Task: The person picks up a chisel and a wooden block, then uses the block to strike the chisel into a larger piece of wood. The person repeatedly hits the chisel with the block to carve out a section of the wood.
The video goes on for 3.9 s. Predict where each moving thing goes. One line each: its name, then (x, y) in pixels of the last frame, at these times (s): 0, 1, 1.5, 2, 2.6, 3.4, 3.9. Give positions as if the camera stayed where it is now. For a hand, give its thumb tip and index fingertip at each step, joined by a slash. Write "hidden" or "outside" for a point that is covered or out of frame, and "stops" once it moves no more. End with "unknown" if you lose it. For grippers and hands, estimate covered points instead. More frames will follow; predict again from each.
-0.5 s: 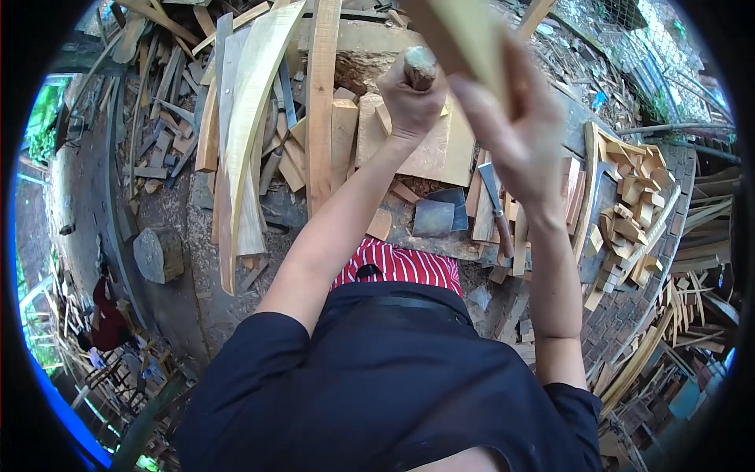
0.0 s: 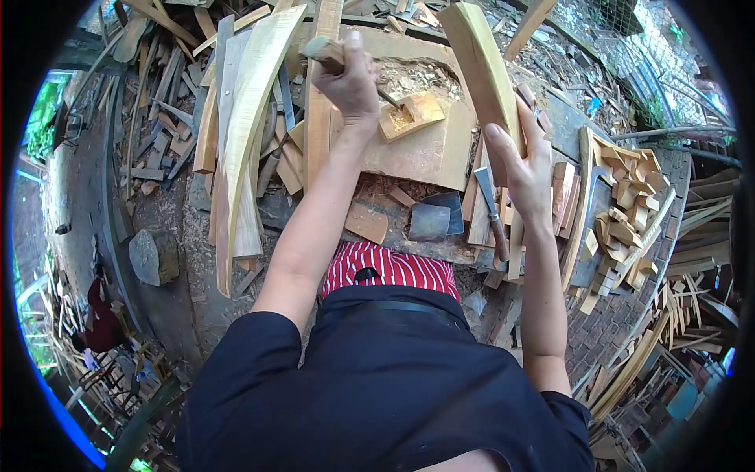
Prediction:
wooden-handled chisel: (352, 73) (393, 73) (399, 95) (364, 77) (386, 79) (353, 80) (381, 87)
long pale wooden block: (486, 80) (506, 63) (407, 46) (487, 77) (501, 71) (485, 82) (500, 110)
left hand: (355, 35)/(357, 54) (419, 51)/(412, 70) (425, 69)/(421, 69) (365, 42)/(365, 69) (409, 58)/(405, 72) (355, 41)/(356, 60) (407, 87)/(395, 76)
right hand: (490, 128)/(507, 94) (499, 97)/(525, 37) (441, 107)/(454, 36) (493, 121)/(503, 96) (503, 136)/(522, 96) (487, 142)/(510, 100) (498, 166)/(518, 131)

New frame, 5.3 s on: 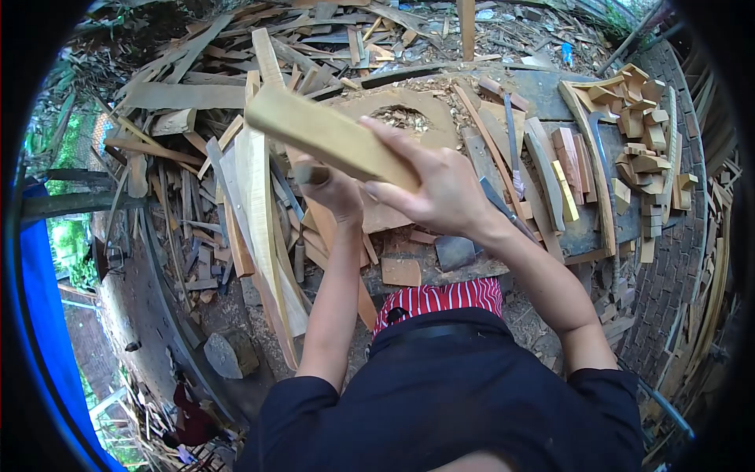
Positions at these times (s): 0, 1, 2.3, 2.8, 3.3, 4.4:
wooden-handled chisel: (319, 175) hidden hidden (327, 192) hidden (316, 166)
long pale wooden block: (339, 139) (339, 137) (332, 126) (325, 161) (310, 176) hidden
left hand: (325, 146)/(328, 150) (354, 138)/(356, 130) (345, 133)/(345, 137) (331, 151)/(350, 133) (303, 169)/(324, 149) (301, 134)/(311, 151)
right hand: (375, 187)/(370, 120) (391, 184)/(368, 107) (387, 190)/(390, 111) (366, 195)/(343, 132) (351, 209)/(332, 147) unknown

